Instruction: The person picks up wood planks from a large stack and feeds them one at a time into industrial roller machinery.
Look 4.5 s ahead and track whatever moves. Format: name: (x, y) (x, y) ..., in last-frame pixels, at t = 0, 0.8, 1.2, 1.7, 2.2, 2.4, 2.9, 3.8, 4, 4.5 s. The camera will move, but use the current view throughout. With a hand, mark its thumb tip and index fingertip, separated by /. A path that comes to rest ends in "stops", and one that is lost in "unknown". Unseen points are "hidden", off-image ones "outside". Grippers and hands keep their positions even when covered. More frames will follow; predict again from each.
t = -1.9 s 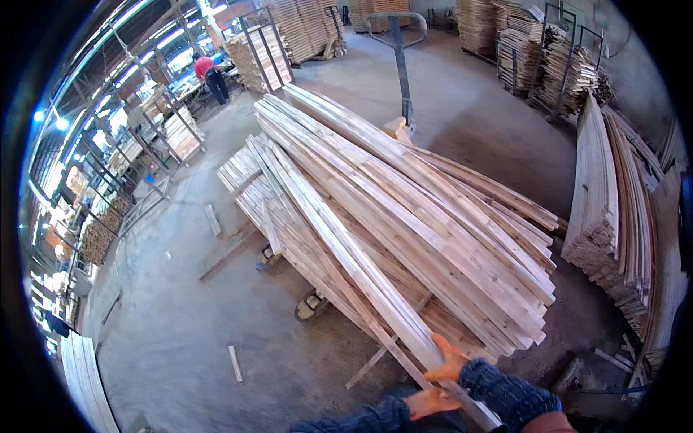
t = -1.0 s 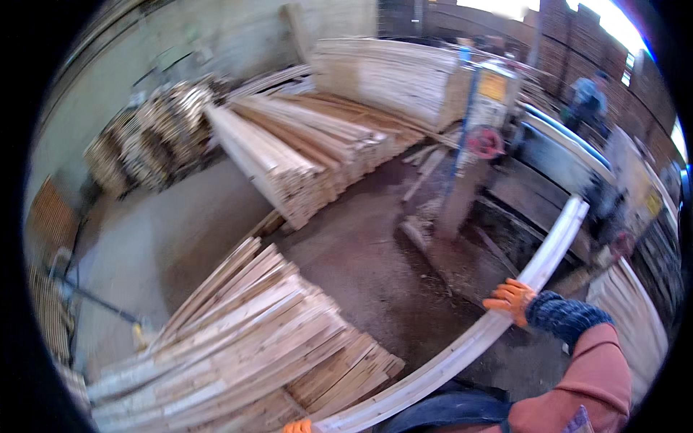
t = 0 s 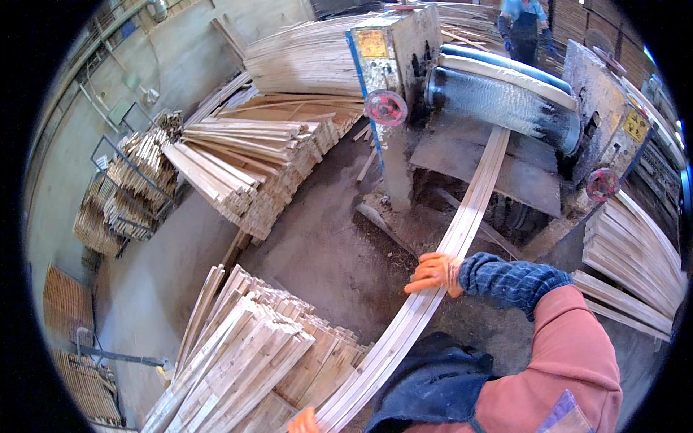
bundle of pale wood planks: (406, 330) (333, 414) (335, 406) (351, 381) (350, 370) (339, 310) hidden hidden hidden hidden
bundle of pale wood planks: hidden hidden hidden hidden hidden (213, 420) (214, 414) (214, 430) outside outside
left hand: (332, 428)/(310, 409) (355, 415)/(318, 393) (341, 427)/(310, 411) outside/(300, 419) (350, 393)/(330, 372) (300, 402)/(287, 391) (233, 391)/(238, 398) (215, 424)/(217, 414) outside/(246, 429) outside
right hand: (451, 286)/(408, 285) (419, 323)/(378, 329) (414, 320)/(374, 323) (405, 335)/(371, 325) (293, 355)/(270, 342) (278, 340)/(253, 327) (282, 332)/(262, 322) (312, 353)/(297, 343) (340, 372)/(332, 361) (360, 379)/(347, 374)

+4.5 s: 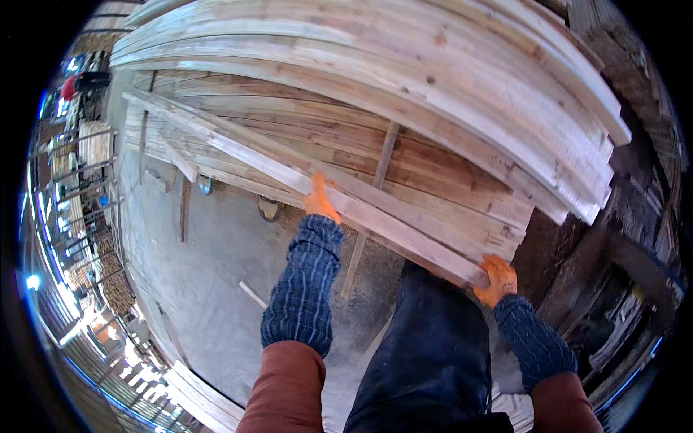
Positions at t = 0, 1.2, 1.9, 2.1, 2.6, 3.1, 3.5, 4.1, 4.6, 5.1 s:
bundle of pale wood planks: (314, 188) (345, 170) (337, 174) (303, 186) (514, 374) outside (567, 430) (577, 432) outside outside
left hand: (320, 174)/(320, 178) (364, 198)/(341, 198) (350, 216)/(334, 177) (279, 194)/(277, 148) (329, 245)/(340, 215) (479, 388)/(502, 371) (533, 393)/(572, 377) (463, 366)/(500, 353) (471, 397)/(516, 383) (456, 383)/(495, 358)
right hand: (478, 286)/(482, 263) (478, 235)/(489, 202) (450, 252)/(442, 214) (511, 330)/(516, 297) (558, 395)/(580, 382) (569, 396)/(604, 382) (552, 381)/(577, 365) (581, 386)/(610, 373) (556, 397)/(573, 384) (554, 399)/(576, 380)

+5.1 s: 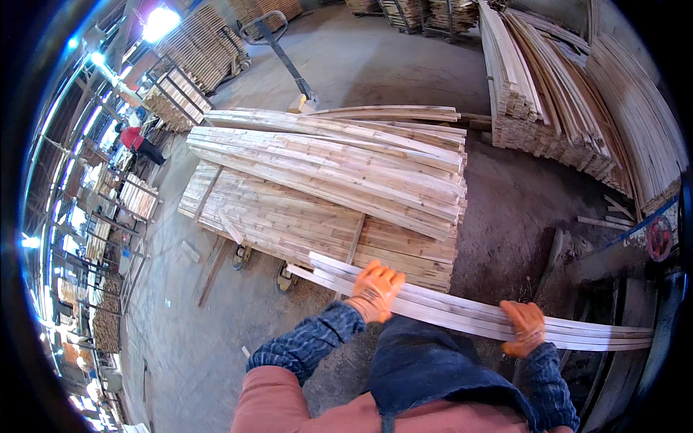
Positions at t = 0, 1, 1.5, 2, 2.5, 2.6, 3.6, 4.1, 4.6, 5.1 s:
bundle of pale wood planks: (476, 319) (566, 291) (566, 291) hidden hidden hidden hidden hidden hidden hidden
bundle of pale wood planks: (319, 179) (319, 179) (328, 162) (302, 171) (285, 163) (300, 168) (533, 317) (544, 332) (532, 329) (497, 318)
left hand: (390, 312)/(402, 275) (411, 244)/(408, 230) (357, 187)/(345, 190) (362, 216)/(365, 213) (360, 239)/(368, 230) (336, 223)/(346, 202) (441, 293)/(463, 269) (390, 285)/(407, 258) (432, 324)/(445, 288) (334, 287)/(348, 252)
right hand: (508, 345)/(505, 305) (453, 227)/(466, 218) (458, 233)/(466, 225) (396, 216)/(400, 215) (381, 246)/(385, 235) (409, 262)/(414, 249) (524, 337)/(540, 295) (546, 350)/(557, 313) (509, 343)/(509, 303) (541, 354)/(546, 313)

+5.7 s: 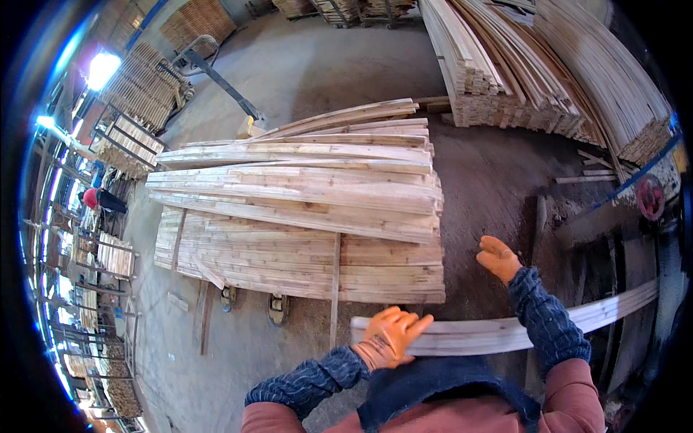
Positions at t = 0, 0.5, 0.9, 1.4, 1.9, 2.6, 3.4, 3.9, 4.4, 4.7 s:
bundle of pale wood planks: (509, 334) (488, 223) (488, 223) (488, 223) hidden hidden hidden hidden hidden hidden
bundle of pale wood planks: (292, 191) (292, 191) (289, 185) (281, 189) (246, 214) (401, 283) (556, 340) (562, 339) (538, 335) (509, 335)
left hand: (408, 356)/(427, 315) (333, 224)/(332, 222) (302, 193)/(314, 199) (300, 201)/(311, 205) (397, 291)/(403, 295) (301, 280)/(314, 259) (472, 343)/(484, 313) (364, 327)/(370, 284) (451, 350)/(464, 309) (348, 326)/(350, 288)
right hand: (480, 258)/(484, 239) (439, 203)/(452, 209) (440, 208)/(458, 211) (441, 225)/(449, 224) (319, 266)/(322, 249) (482, 345)/(478, 303) (533, 345)/(539, 307) (577, 336)/(591, 306) (488, 349)/(471, 318) (535, 342)/(523, 312)

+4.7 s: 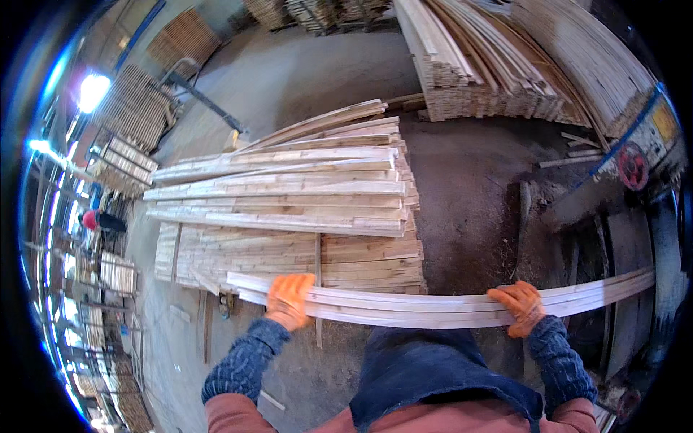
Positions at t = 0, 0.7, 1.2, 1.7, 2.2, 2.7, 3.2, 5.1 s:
bundle of pale wood planks: (449, 312) (427, 284) (385, 165) (385, 165) hidden hidden hidden hidden
bundle of pale wood planks: (276, 191) (276, 191) (276, 191) (281, 193) (259, 218) (276, 236) (424, 298) (446, 311)
left hand: (319, 314)/(317, 277) (391, 329)/(400, 287) (333, 254)/(330, 238) (288, 187)/(294, 192) (335, 228)/(342, 230) (290, 249)/(293, 220) (306, 277)/(310, 251) (301, 311)/(301, 277)
right hand: (511, 326)/(492, 294) (449, 250)/(448, 231) (406, 188)/(420, 188) (414, 183)/(427, 188) (324, 215)/(326, 209) (388, 284)/(393, 264) (489, 329)/(484, 285) (499, 329)/(488, 287)

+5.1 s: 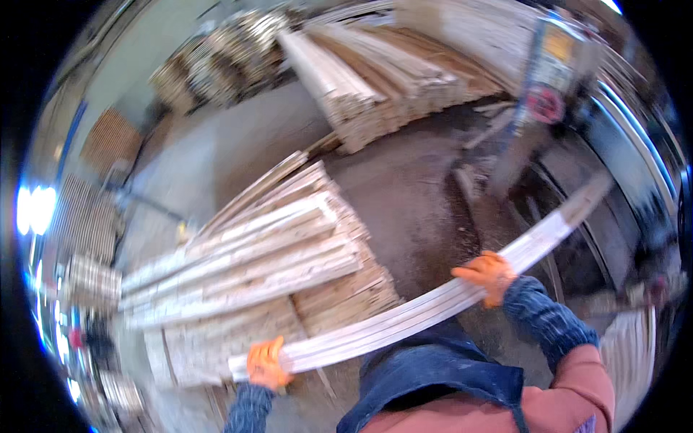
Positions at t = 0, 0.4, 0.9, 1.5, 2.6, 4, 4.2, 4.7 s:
bundle of pale wood planks: (422, 312) (421, 305) (460, 249) (460, 249) hidden hidden hidden hidden
bundle of pale wood planks: hidden (231, 265) (231, 265) (225, 264) (210, 297) (494, 287) (453, 300) (390, 326)
left hand: (302, 372)/(287, 342) (365, 357)/(352, 321) (315, 334)/(314, 321) (248, 266)/(257, 269) (272, 318)/(263, 293) (363, 352)/(356, 325) (341, 359)/(325, 331) (402, 339)/(379, 298)
right hand: (485, 301)/(452, 272) (416, 268)/(406, 244) (347, 231)/(358, 219) (351, 220)/(357, 222) (376, 309)/(373, 286) (524, 274)/(507, 249) (532, 267)/(524, 230) (454, 309)/(418, 290)

